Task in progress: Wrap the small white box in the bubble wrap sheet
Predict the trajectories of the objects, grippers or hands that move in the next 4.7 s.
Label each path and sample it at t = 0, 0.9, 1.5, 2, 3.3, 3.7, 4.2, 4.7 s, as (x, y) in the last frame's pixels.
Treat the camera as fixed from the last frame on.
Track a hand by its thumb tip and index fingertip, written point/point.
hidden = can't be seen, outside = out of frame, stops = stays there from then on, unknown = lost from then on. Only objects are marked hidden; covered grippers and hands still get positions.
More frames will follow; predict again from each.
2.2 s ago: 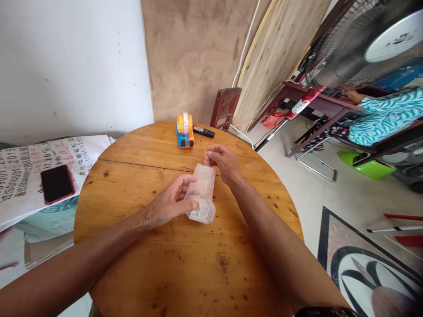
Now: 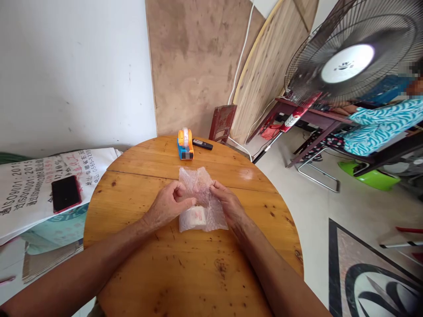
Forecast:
small white box: (196, 217) (196, 217) (196, 217) (199, 213) (198, 212) (198, 213) (255, 199) (258, 202)
bubble wrap sheet: (200, 200) (195, 195) (190, 208) (194, 221) (194, 220) (194, 220) (194, 220) (189, 214)
left hand: (193, 199)/(183, 195) (172, 183)/(165, 166) (184, 257)/(197, 253) (194, 222)/(198, 189) (194, 232)/(196, 185) (195, 232)/(195, 185) (192, 233)/(198, 187) (192, 231)/(195, 191)
right hand: (208, 187)/(206, 187) (220, 190)/(218, 185) (216, 190)/(220, 177) (217, 190)/(222, 178) unknown

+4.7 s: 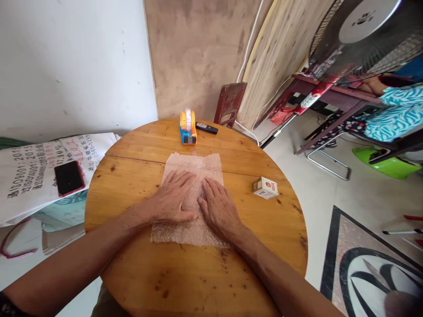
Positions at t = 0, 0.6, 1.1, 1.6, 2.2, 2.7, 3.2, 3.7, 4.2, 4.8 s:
small white box: (266, 188) (266, 188) (266, 188) (267, 187) (198, 230) (195, 197) (196, 197) (196, 195) (196, 195) (197, 199)
bubble wrap sheet: (192, 199) (193, 198) (195, 198) (194, 208) (189, 201) (190, 199) (192, 198) (191, 196) (195, 195) (202, 203)
left hand: (194, 215)/(199, 176) (186, 212)/(191, 176) (190, 231)/(203, 189) (189, 231)/(198, 193) (192, 227)/(200, 186) (178, 199)/(201, 169) (178, 203)/(201, 188) (189, 206)/(203, 180) (190, 206)/(199, 186) (184, 241)/(190, 224)
right hand: (201, 196)/(202, 181) (208, 194)/(209, 181) (223, 188)/(222, 173) (269, 194)/(271, 184) (209, 239)/(198, 219) (201, 207)/(199, 188) (196, 209)/(195, 188) (196, 206)/(195, 187) (214, 180)/(215, 167) (216, 183)/(213, 174)

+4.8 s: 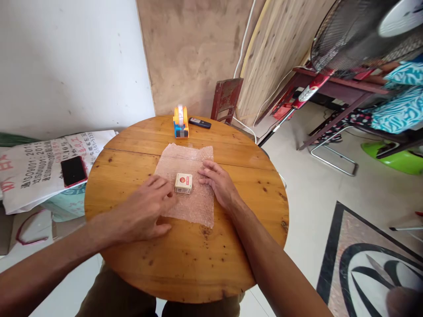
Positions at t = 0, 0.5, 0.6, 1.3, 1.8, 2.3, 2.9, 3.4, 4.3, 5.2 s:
bubble wrap sheet: (186, 186) (187, 184) (187, 183) (190, 170) (189, 175) (188, 170) (184, 172) (188, 170) (194, 170) (196, 174)
left hand: (171, 218)/(177, 205) (173, 207)/(176, 211) (172, 208)/(176, 213) (186, 175)/(182, 175) (185, 182)/(182, 180) (186, 180)/(186, 175) (159, 178)/(157, 171) (174, 181)/(169, 181) (181, 190)/(180, 194) (185, 189)/(187, 189)
right hand: (203, 170)/(202, 164) (187, 188)/(186, 172) (188, 188)/(187, 171) (200, 178)/(201, 168) (204, 187)/(202, 178) (186, 194)/(181, 187) (183, 188)/(178, 185) (182, 190)/(176, 184) (195, 193)/(183, 177) (206, 183)/(215, 169)

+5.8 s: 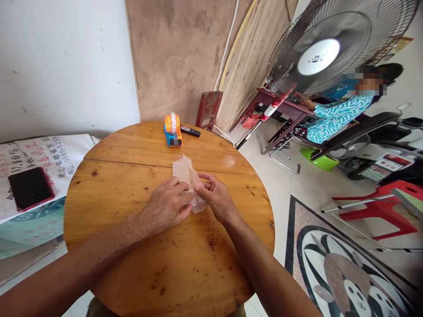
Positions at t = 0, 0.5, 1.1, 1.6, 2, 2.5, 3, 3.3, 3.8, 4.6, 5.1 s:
left hand: (188, 202)/(191, 202) (187, 203)/(192, 203) (186, 198)/(185, 198) (192, 198)/(185, 201) (185, 201)/(189, 196) (184, 202)/(187, 198) (186, 202)/(187, 197) (186, 202)/(194, 190) (186, 203)/(195, 194) stops
right hand: (195, 186)/(197, 176) (192, 184)/(193, 175) (196, 188)/(192, 174) (198, 195)/(187, 176) (198, 189)/(187, 175) (182, 165)/(191, 170) (182, 167)/(189, 175) (187, 171)/(184, 176) (185, 169)/(185, 160) (185, 157)/(186, 155) (185, 152)/(189, 156)

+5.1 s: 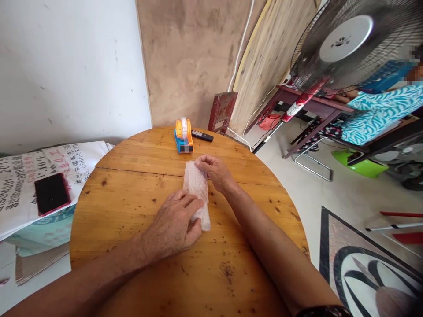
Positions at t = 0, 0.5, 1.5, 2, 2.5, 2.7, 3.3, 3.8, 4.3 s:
small white box: hidden (192, 213) (194, 216) (191, 226) (198, 218) (196, 218) (200, 231) (198, 222) (193, 218)
bubble wrap sheet: (197, 193) (198, 199) (199, 219) (191, 214) (198, 210) (196, 211) (199, 225) (196, 220) (192, 218)
left hand: (196, 221)/(205, 211) (193, 213)/(193, 204) (192, 220)/(195, 210) (192, 209)/(196, 203) (198, 208)/(202, 201) (200, 215)/(204, 199) (200, 232)/(207, 212) (196, 216)/(201, 213) (194, 211)/(196, 208)
right hand: (195, 162)/(199, 166) (204, 179)/(209, 186) (206, 219)/(204, 223) (200, 217)/(198, 187) (200, 214)/(204, 180) (202, 206)/(204, 181) (210, 198)/(206, 198) (204, 205)/(200, 206) (200, 207)/(196, 208)

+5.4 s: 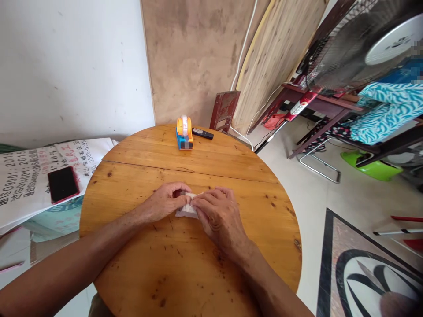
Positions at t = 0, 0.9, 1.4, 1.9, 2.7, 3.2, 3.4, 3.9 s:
small white box: (189, 206) (190, 206) (187, 206) (192, 205) (189, 206) (190, 206) (192, 205) (199, 213)
bubble wrap sheet: (188, 206) (190, 206) (187, 206) (191, 206) (188, 206) (190, 206) (192, 205) (199, 206)
left hand: (192, 198)/(192, 197) (192, 199)/(192, 197) (191, 198)/(192, 197) (191, 199)/(191, 195) (191, 199)/(193, 187) (192, 200)/(192, 187) (192, 205)/(191, 186) (194, 224)/(201, 182)
right hand: (197, 203)/(191, 208) (199, 198)/(195, 201) (196, 204)/(190, 207) (212, 194)/(208, 195) (198, 205)/(193, 206) (200, 200)/(196, 203) (202, 196)/(198, 200) (217, 174)/(216, 179)

